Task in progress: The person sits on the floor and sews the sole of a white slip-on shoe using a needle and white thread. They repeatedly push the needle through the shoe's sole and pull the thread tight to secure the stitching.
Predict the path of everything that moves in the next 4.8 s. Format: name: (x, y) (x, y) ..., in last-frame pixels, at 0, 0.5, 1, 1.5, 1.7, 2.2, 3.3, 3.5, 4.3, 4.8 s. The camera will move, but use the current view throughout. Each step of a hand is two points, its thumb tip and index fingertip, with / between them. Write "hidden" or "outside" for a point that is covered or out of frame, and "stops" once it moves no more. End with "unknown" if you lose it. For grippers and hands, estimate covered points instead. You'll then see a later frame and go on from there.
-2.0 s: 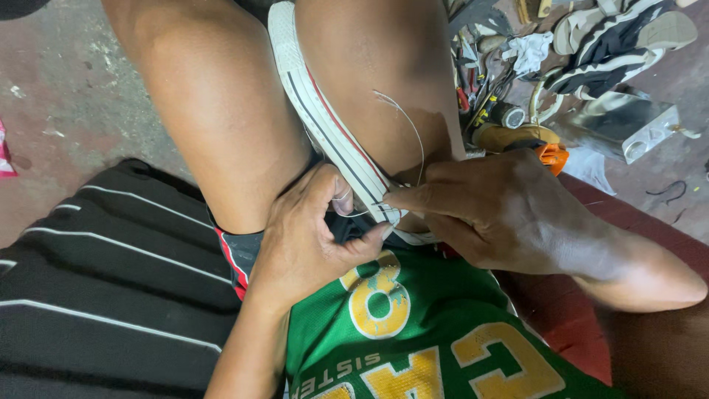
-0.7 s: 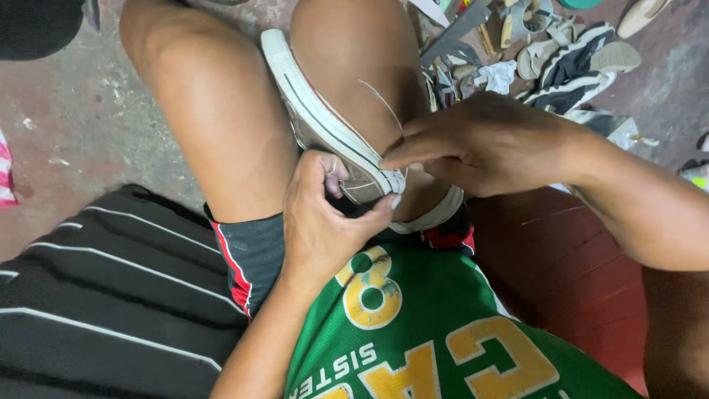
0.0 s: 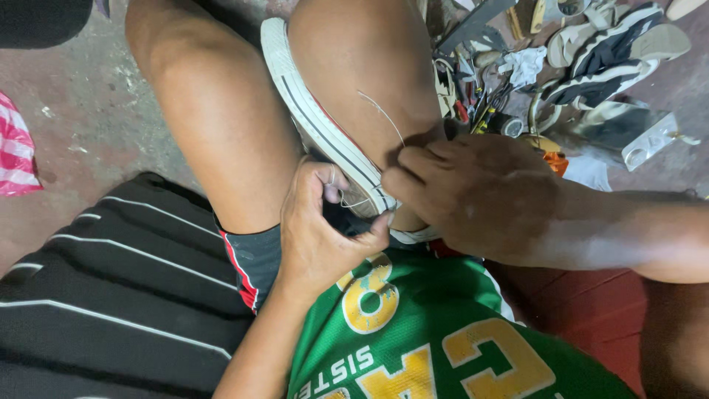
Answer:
white canvas shoe: (321, 126) (326, 122) (324, 119) (321, 115) (319, 115) (317, 123) (314, 125) (323, 136) (311, 142) (330, 136)
sewing awl with yellowish handle: hidden hidden hidden hidden hidden hidden (392, 176) (408, 170) (424, 148) (425, 160)
white thread: (397, 133) (404, 137) (407, 139) (405, 139) (403, 137) (351, 205) (346, 201) (322, 203) (343, 193) (345, 203)
left hand: (387, 215)/(337, 183) (386, 218)/(340, 182) (388, 217)/(342, 182) (385, 217)/(339, 183) (384, 215)/(338, 182) (385, 220)/(334, 188) (383, 211)/(332, 183) (301, 214)/(287, 218) (342, 203)/(317, 178) (321, 220)/(311, 214)
right hand: (422, 200)/(401, 181) (422, 196)/(426, 166) (446, 203)/(382, 180) (443, 202)/(382, 172) (438, 201)/(390, 178) (433, 190)/(386, 181) (383, 182)/(384, 173) (386, 183)/(393, 174) (400, 171)/(403, 163) (400, 183)/(401, 176)

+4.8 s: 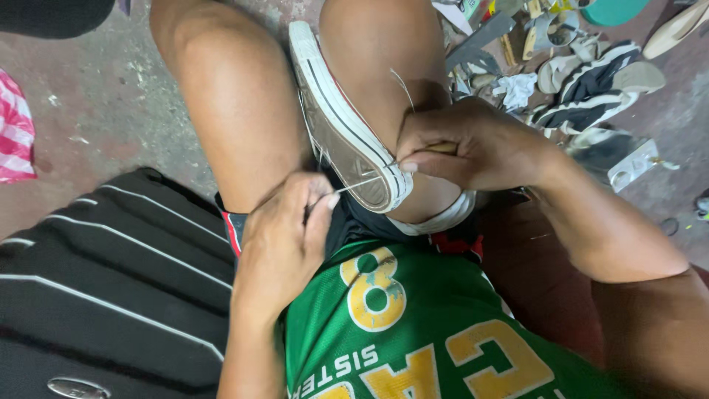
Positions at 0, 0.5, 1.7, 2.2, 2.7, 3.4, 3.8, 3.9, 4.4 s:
white canvas shoe: (343, 122) (343, 120) (338, 123) (345, 117) (338, 117) (331, 112) (338, 124) stops
sewing awl with yellowish handle: (432, 149) (376, 178) (408, 166) (437, 159) (416, 184) (390, 196) (394, 195) (396, 195) (402, 193)
white thread: (354, 186) (352, 190) (403, 136) (399, 164) (371, 180) (391, 131) (401, 105) (376, 100) (356, 188)
left hand: (330, 201)/(321, 195) (327, 183)/(332, 179) (368, 191)/(348, 167) (388, 203)/(347, 155) (350, 184)/(346, 165) (390, 208)/(366, 117) (389, 214)/(333, 98) (389, 210)/(328, 93) (316, 195)/(316, 152)
right hand: (407, 170)/(408, 163) (417, 183)/(399, 174) (397, 179)/(436, 156) (431, 162)/(484, 150) (400, 220)/(394, 166) (386, 205)/(392, 191) (467, 68)/(472, 48) (472, 115)/(455, 84) (371, 237)/(365, 173)

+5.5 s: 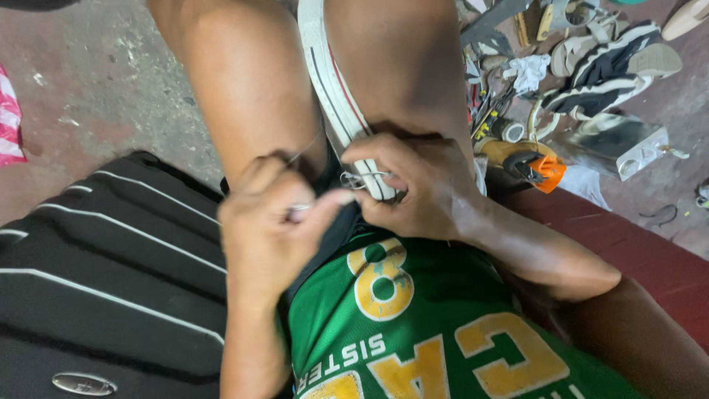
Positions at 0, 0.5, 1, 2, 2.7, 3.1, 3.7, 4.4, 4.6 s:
white canvas shoe: (339, 102) (336, 101) (344, 117) (340, 113) (345, 104) (344, 98) (346, 77) (353, 55) (356, 49)
sewing awl with yellowish handle: (385, 176) (390, 171) (402, 167) (426, 160) (436, 146) (423, 156) (406, 170) hidden hidden
white thread: (352, 180) (313, 166) (287, 153) (338, 178) (316, 139) (311, 124) (337, 137) (369, 153) (370, 151)
left hand: (329, 197)/(284, 211) (288, 191)/(264, 159) (355, 190)/(331, 193) (350, 189)/(331, 172) (385, 215)/(344, 182) (382, 201)/(342, 159) (367, 181)/(339, 133) (375, 171)/(353, 144) (379, 169)/(356, 143)
right hand: (359, 193)/(354, 153) (359, 203)/(348, 137) (404, 173)/(368, 148) (428, 176)/(434, 162) (390, 168)/(403, 150) (379, 206)/(372, 154) (371, 179)/(369, 140) (445, 159)/(414, 135) (437, 158)/(409, 132)

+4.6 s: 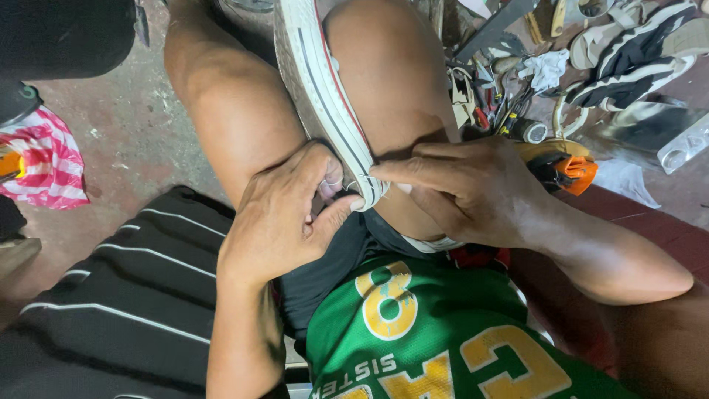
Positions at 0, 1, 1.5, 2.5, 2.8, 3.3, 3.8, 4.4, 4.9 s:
white canvas shoe: (321, 95) (313, 92) (314, 93) (313, 103) (309, 106) (312, 114) (323, 109) (327, 118) (325, 112)
sewing awl with yellowish handle: hidden hidden (425, 152) (417, 151) (398, 158) (409, 160) (424, 154) (363, 187) (364, 179)
white thread: (346, 185) (352, 183) (377, 175) (345, 190) (332, 186) (286, 197) (343, 205) (345, 199) (349, 188)
left hand: (356, 201)/(332, 179) (361, 191)/(329, 171) (364, 190)/(329, 173) (358, 199)/(332, 168) (353, 194)/(327, 166) (206, 172)/(181, 190) (319, 233)/(301, 227) (326, 195)/(331, 190) (340, 188)/(328, 172)
right hand: (411, 186)/(378, 165) (407, 178)/(383, 165) (397, 162)/(383, 158) (383, 170)/(380, 166) (374, 173)/(379, 167) (375, 171)/(384, 165) (404, 181)/(406, 172) (402, 187)/(383, 179) (394, 183)/(398, 175)

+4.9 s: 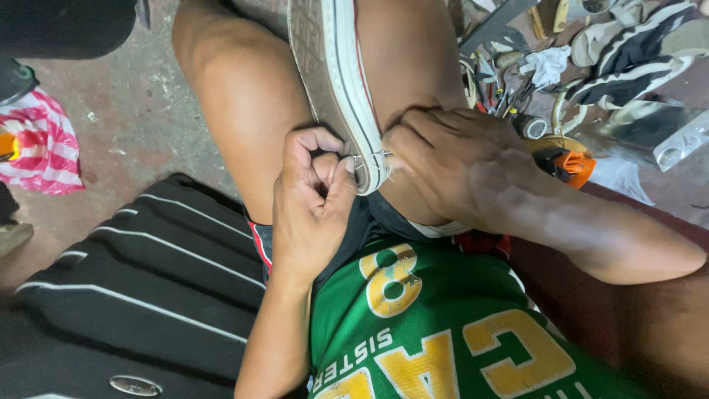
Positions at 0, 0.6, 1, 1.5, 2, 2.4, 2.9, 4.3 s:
sewing awl with yellowish handle: (374, 154) (418, 140) (437, 155) (450, 160) (467, 167) (387, 157) hidden (411, 150)
white thread: (359, 164) (362, 153) (398, 149) (377, 157) (403, 172) (378, 166) (349, 158) (352, 153)
left hand: (350, 163)/(338, 147) (388, 176)/(338, 142) (388, 193)/(345, 137) (360, 156)/(354, 150) (369, 183)/(369, 114) (382, 183)/(343, 64) (390, 192)/(312, 66) (325, 170)/(313, 160)
right hand: (405, 159)/(408, 150) (408, 156)/(458, 140) (429, 158)/(481, 152) (388, 208)/(413, 167) (430, 190)/(442, 188) (375, 168)/(390, 157) (479, 106)/(470, 80) (365, 183)/(369, 128)

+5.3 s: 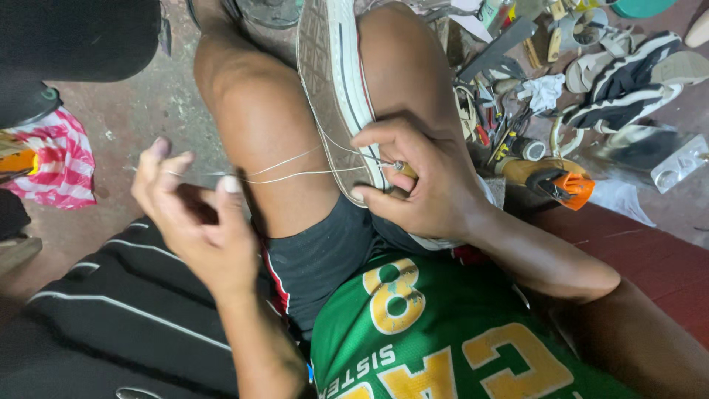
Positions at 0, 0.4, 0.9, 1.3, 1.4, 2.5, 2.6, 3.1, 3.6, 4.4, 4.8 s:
sewing awl with yellowish handle: (400, 166) (419, 166) (445, 166) (470, 166) (470, 164) (407, 182) (406, 181) (409, 179) (406, 179) (473, 141) (416, 135)
white thread: (294, 174) (321, 156) (313, 172) (420, 185) (424, 182) (361, 178) (354, 171) (344, 182) (323, 176) (417, 161) (382, 162)
left hand: (242, 181)/(212, 169) (353, 187)/(331, 183) (260, 186)/(251, 194) (353, 193)/(335, 173) (356, 187)/(340, 174) (350, 179)/(328, 191) (348, 174)/(327, 184) (310, 188)/(309, 200) (351, 176)/(290, 181) (367, 179)/(341, 164) (375, 184)/(333, 188)
right hand: (358, 192)/(359, 137) (431, 170)/(401, 134) (394, 175)/(388, 163) (457, 181)/(460, 180) (456, 178)/(460, 183) (359, 212)/(387, 171) (358, 210)/(387, 167) (357, 210)/(388, 168) (358, 211)/(385, 168) (420, 164)/(425, 166) (388, 145)/(399, 159)

